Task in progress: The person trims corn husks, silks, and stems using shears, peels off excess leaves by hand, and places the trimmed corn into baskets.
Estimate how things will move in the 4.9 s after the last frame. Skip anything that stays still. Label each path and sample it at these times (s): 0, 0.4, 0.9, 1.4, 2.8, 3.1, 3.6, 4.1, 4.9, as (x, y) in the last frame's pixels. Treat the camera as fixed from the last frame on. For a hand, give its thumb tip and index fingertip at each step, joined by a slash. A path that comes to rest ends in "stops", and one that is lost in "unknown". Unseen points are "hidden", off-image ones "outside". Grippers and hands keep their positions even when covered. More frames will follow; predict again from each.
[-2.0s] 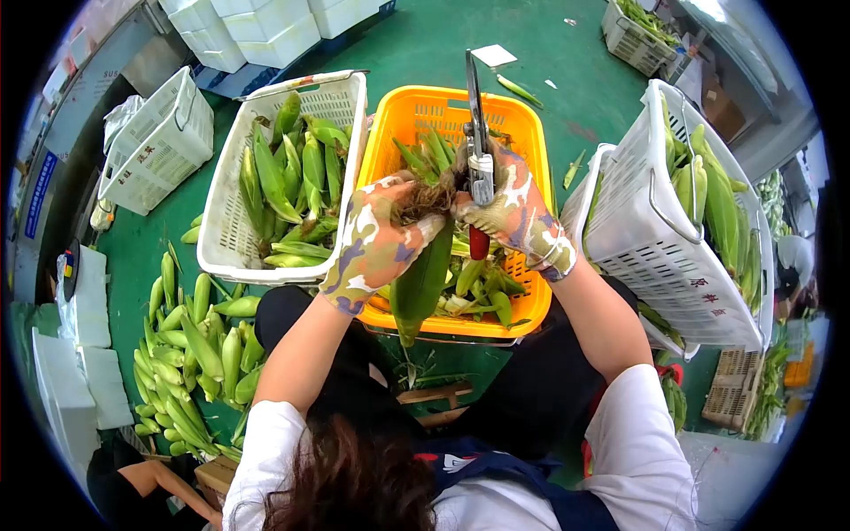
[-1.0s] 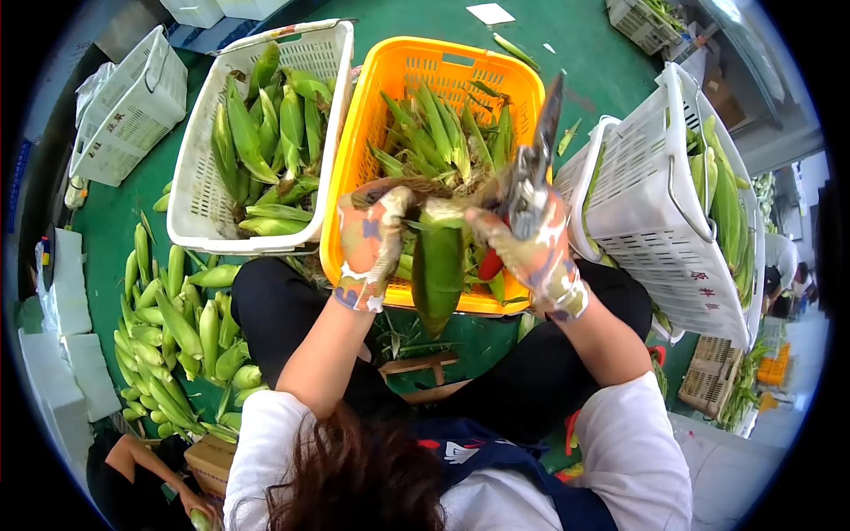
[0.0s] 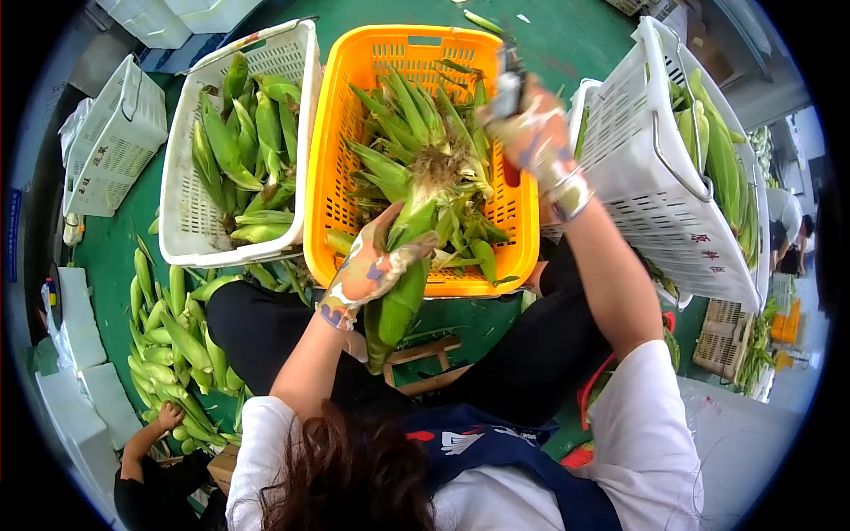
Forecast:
red-handled pruning shears: (507, 90) (454, 252) (435, 253) (459, 248) (366, 206) (370, 175) (436, 166) (502, 114) (466, 132)
green ear of corn: (402, 279) (374, 275) (380, 291) (316, 243) (271, 209) (274, 191) (303, 171) (332, 235) (165, 291)
bunch of green husk leaves: hidden hidden hidden hidden hidden hidden hidden (297, 158) (333, 134)
left hand: (410, 252)/(404, 205) (368, 229)/(356, 206) (365, 243)/(375, 215) (243, 186)/(278, 185) (165, 210)/(185, 205) (166, 205)/(186, 196) (229, 219)/(241, 190) (275, 396)/(263, 359) (191, 357)/(195, 344)
right hand: (485, 109)/(509, 95) (447, 287)/(452, 224) (444, 286)/(421, 231) (447, 292)/(460, 254) (384, 234)/(395, 198) (361, 199)/(375, 163) (368, 193)/(353, 198) (447, 157)/(417, 97) (398, 150)/(459, 97)

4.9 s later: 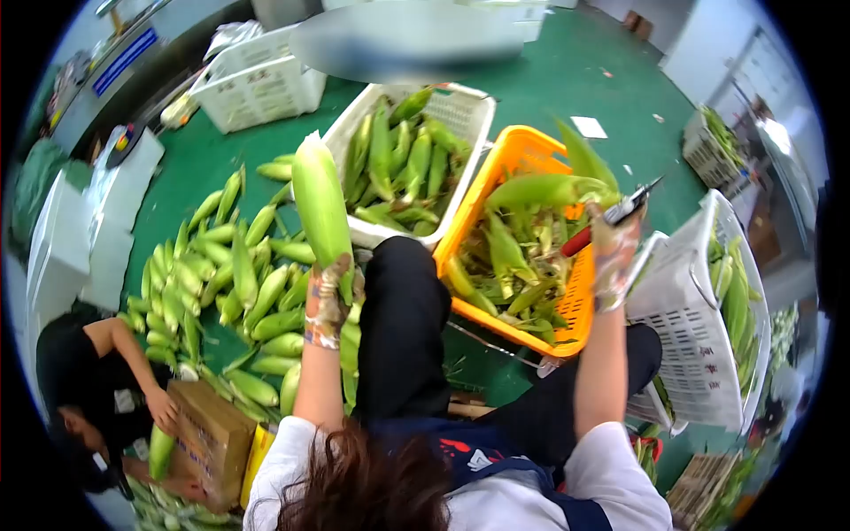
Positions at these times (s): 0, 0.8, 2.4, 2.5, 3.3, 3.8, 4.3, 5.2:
red-handled pruning shears: (614, 215) (551, 249) (551, 201) (553, 197) (605, 195) (642, 206) (668, 234) (590, 267)
green ear of corn: (323, 206) (329, 343) (329, 343) (329, 343) hidden hidden hidden hidden
green ear of corn: hidden (382, 135) (483, 278) (482, 300) (558, 269) (605, 247) (601, 220) (502, 255)
left hand: (344, 258)/(347, 254) (404, 151)/(393, 149) (513, 238)/(514, 217) (511, 263)/(513, 231) (550, 203)/(551, 181) (590, 200)/(590, 201) (579, 189)/(580, 181) (516, 219)/(513, 197)
right hand: (583, 209)/(614, 199) (532, 266)/(551, 245) (534, 200)/(532, 181) (531, 203)/(528, 185) (598, 221)/(610, 211) (635, 213)/(644, 203) (647, 235)/(645, 221) (577, 282)/(594, 247)

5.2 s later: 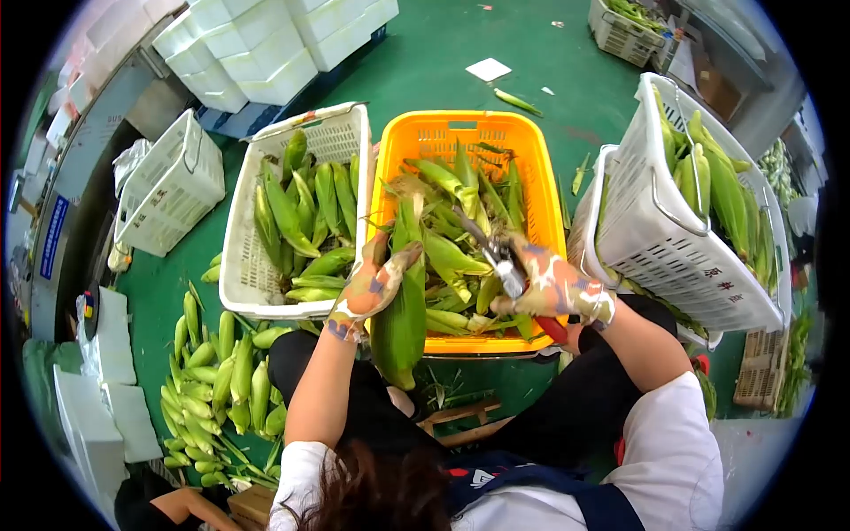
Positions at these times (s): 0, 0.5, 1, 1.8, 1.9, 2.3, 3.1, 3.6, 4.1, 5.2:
red-handled pruning shears: (507, 272) (494, 288) (489, 282) (468, 280) (463, 289) (453, 312) (468, 269) (447, 263) (480, 297) (441, 259)
green ear of corn: (400, 303) (407, 333) (363, 271) (351, 285) (341, 287) (338, 259) (338, 216) (337, 229) (328, 233) (350, 249)
left hand: (392, 259)/(387, 227) (407, 298)/(418, 268) (317, 227)/(323, 218) (307, 370)/(324, 333) (283, 363)/(302, 327) (227, 259)/(243, 254) (235, 235)/(252, 228) (236, 267)/(255, 255) (227, 245)/(243, 243) (227, 339)/(238, 329)
right hand: (493, 301)/(505, 240) (496, 329)/(483, 284) (474, 309)/(483, 303) (479, 261)/(450, 287) (469, 279)/(453, 299) (449, 331)/(457, 328) (456, 288)/(449, 287) (440, 287)/(432, 291) (477, 328)/(497, 293) (396, 253)/(391, 220)

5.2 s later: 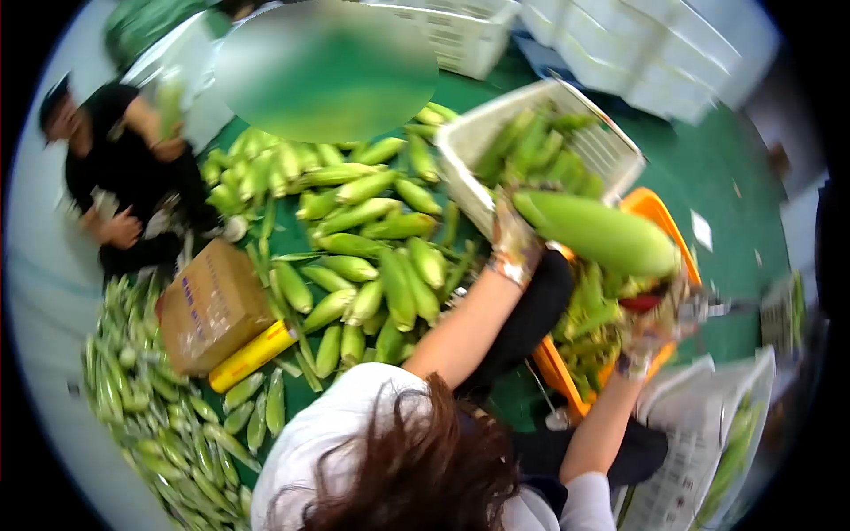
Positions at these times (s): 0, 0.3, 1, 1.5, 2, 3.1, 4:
red-handled pruning shears: (691, 308) (647, 295) (646, 332) (660, 357) (651, 334) (727, 330) (712, 324)
green ear of corn: (598, 234) (540, 215) (396, 199) (403, 226) (403, 226) hidden hidden
green ear of corn: hidden hidden (528, 151) (528, 151) (532, 143) (673, 330) (648, 332)
left hand: (512, 177)/(530, 185) (416, 153)/(434, 163) (318, 171)/(335, 167) (398, 141)/(390, 133) (534, 163)/(519, 164) (685, 309)/(697, 294) (669, 274)/(677, 266)
right hand: (681, 282)/(690, 266) (637, 294)/(624, 268) (629, 319)/(638, 319) (640, 358)/(661, 353) (636, 342)/(654, 323) (713, 316)/(726, 306) (701, 309)/(703, 312)

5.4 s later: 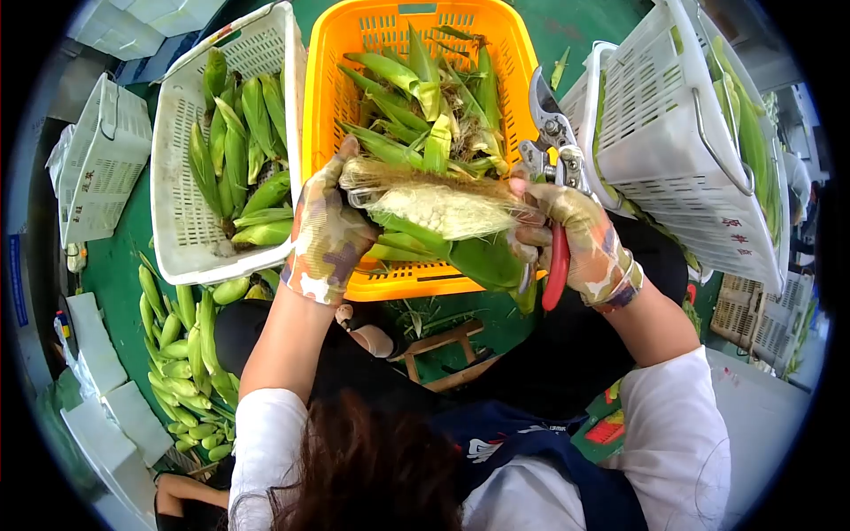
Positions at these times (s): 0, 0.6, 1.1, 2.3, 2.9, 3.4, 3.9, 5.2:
red-handled pruning shears: (558, 162) (507, 180) (564, 137) (518, 137) (456, 212) (430, 280) (432, 183) (380, 143)
green ear of corn: (467, 243) (466, 264) (466, 247) (381, 251) (385, 279) (286, 154) (296, 112) (271, 158)
left hand: (340, 142)/(361, 138) (365, 126)/(395, 107) (352, 129)/(390, 110) (334, 167)/(353, 153) (392, 215)/(401, 182) (153, 162)/(177, 146) (161, 161)/(177, 135) (164, 151)/(182, 135)
right hand: (523, 185)/(522, 196) (452, 223)/(500, 142) (530, 163)/(524, 151) (494, 174)/(512, 113) (470, 245)/(467, 201) (413, 319)/(431, 268) (417, 160)/(405, 169) (391, 158)/(403, 121)

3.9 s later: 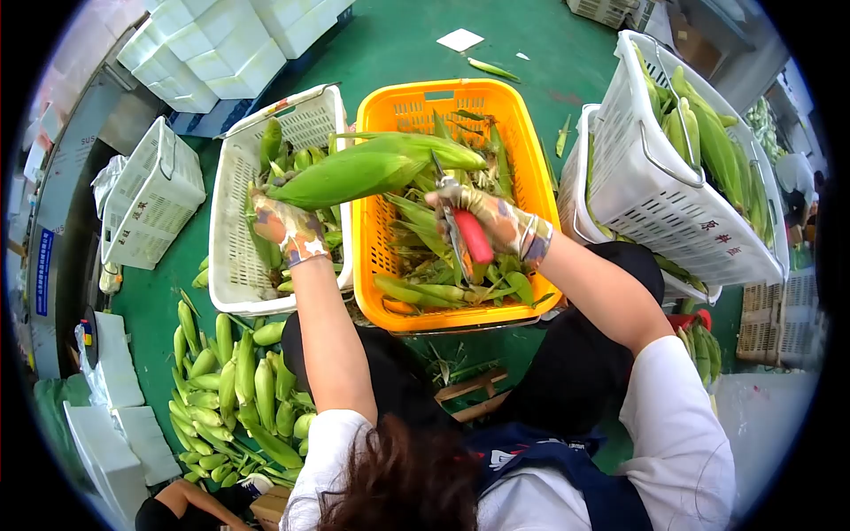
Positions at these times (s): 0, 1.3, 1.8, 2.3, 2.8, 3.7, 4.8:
red-handled pruning shears: (452, 212) (418, 193) (498, 122) (527, 137) (462, 209) (428, 207) (533, 125)
green ear of corn: (361, 170) (340, 201) (376, 156) (213, 303) (250, 398) hidden hidden
green ear of corn: (318, 248) (318, 248) (318, 248) (318, 248) (318, 248) (271, 176) (471, 231)
bunch of green husk leaves: hidden hidden (425, 119) (454, 129) (403, 240) hidden hidden
left hand: (254, 190)/(266, 176) (253, 185)/(267, 178) (281, 181)/(297, 166) (129, 308)/(145, 294) (201, 346)/(199, 349) (225, 194)/(240, 179) (471, 202)/(465, 173)
right hand: (442, 196)/(434, 206) (425, 204)/(432, 178) (440, 135)/(486, 104) (500, 162)/(536, 123) (455, 236)/(463, 184) (403, 227)/(409, 226) (488, 154)/(493, 133)

